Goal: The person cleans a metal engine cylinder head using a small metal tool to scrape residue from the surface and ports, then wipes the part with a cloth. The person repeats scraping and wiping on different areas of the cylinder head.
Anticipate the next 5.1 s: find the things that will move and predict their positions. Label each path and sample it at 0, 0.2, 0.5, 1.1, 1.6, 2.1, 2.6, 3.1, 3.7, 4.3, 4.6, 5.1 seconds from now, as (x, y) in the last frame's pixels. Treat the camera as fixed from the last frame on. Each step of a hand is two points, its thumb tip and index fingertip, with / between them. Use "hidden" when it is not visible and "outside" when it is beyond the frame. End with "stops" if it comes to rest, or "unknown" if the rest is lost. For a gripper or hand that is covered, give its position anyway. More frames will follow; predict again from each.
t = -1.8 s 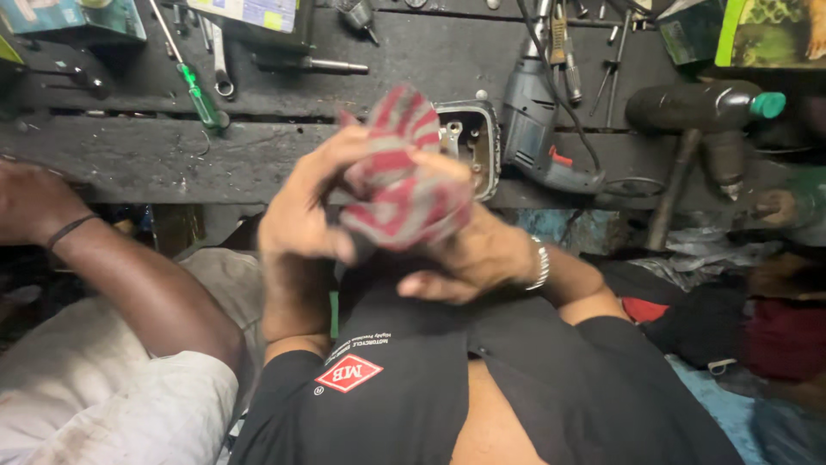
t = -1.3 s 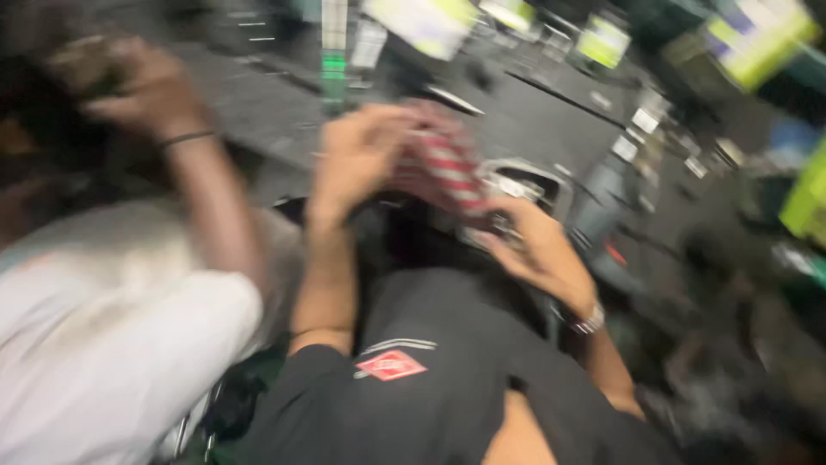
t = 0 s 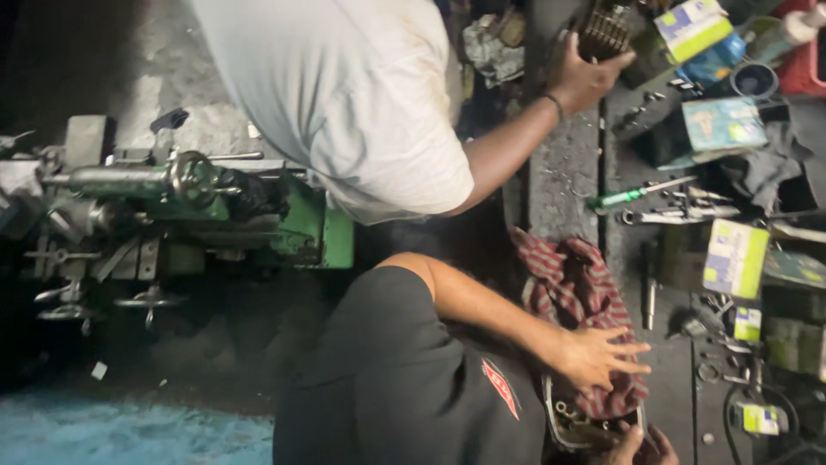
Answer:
red and grey striped cloth: (581, 310) (592, 316) (612, 317) (636, 341) stops
green-handled screwdriver: (632, 195) (632, 195) (632, 195) (632, 195) (670, 222) (683, 409) (670, 414) (691, 440) (680, 439) (671, 437) (673, 440) (678, 446)
left hand: (589, 410)/(614, 402) (601, 402)/(618, 396) (582, 393)/(610, 382) (640, 242)/(663, 201) (700, 259)/(724, 227) (683, 409)/(716, 426) (678, 415)/(697, 431) (713, 450)/(690, 448) (643, 463)/(676, 464) (684, 439)/(695, 445) (700, 413)/(682, 447) (693, 427)/(701, 442)
right hand: (640, 396)/(661, 400) (640, 426)/(652, 426) (587, 409)/(608, 395) (585, 403)/(608, 402) (633, 455)/(641, 451) (584, 418)/(606, 415) (615, 462)/(621, 448) outside (678, 445)/(712, 433) (699, 456)/outside (693, 432)/(715, 454) (716, 458)/(728, 461)

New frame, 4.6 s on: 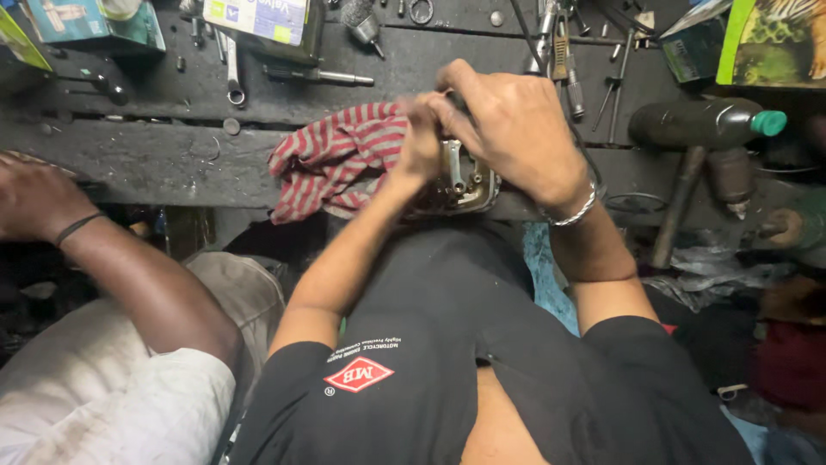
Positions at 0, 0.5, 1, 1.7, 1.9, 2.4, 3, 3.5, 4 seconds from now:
red and grey striped cloth: (338, 158) (338, 158) (338, 158) (338, 158) (338, 158) (338, 158) (328, 154) (315, 139) (307, 139)
green-handled screwdriver: (453, 110) (457, 112) (471, 120) (474, 96) (475, 97) (450, 96) outside (498, 0) (486, 3)
left hand: (415, 83)/(471, 75) (416, 131)/(460, 65) (474, 132)/(462, 75) (472, 63)/(488, 92) (502, 47)/(472, 109) (434, 147)/(435, 115) (399, 124)/(409, 109) (358, 153)/(338, 148) (364, 144)/(338, 124)
right hand: (432, 109)/(457, 84) (456, 94)/(461, 75) (467, 98)/(490, 93) (530, 103)/(536, 95) (526, 94)/(533, 84) (456, 112)/(457, 69) outside unknown

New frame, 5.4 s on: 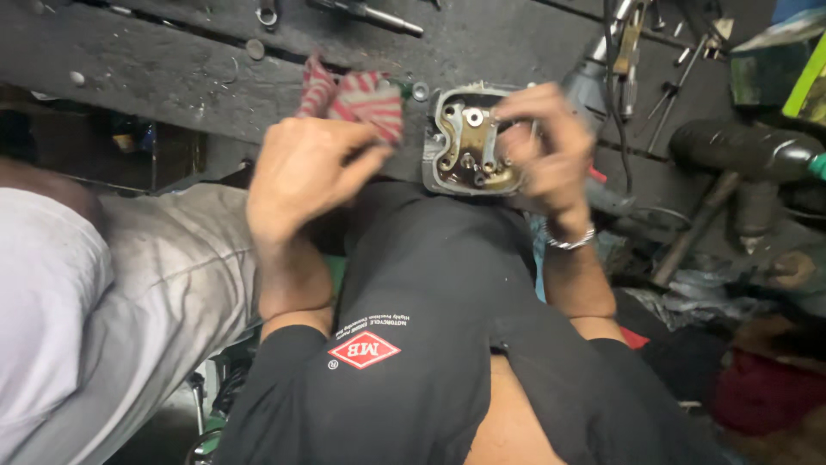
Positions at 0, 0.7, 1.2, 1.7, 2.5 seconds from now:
red and grey striped cloth: (351, 110) (373, 134) (358, 129) (342, 125) (272, 152)
left hand: (385, 153)/(369, 145) (447, 193)/(445, 170) (443, 192)/(450, 168) (415, 177)/(431, 154) (218, 132)/(220, 115)
right hand: (506, 124)/(503, 107) (487, 160)/(488, 137) (478, 167)/(471, 140) (476, 158)/(470, 135) (395, 190)/(366, 165)

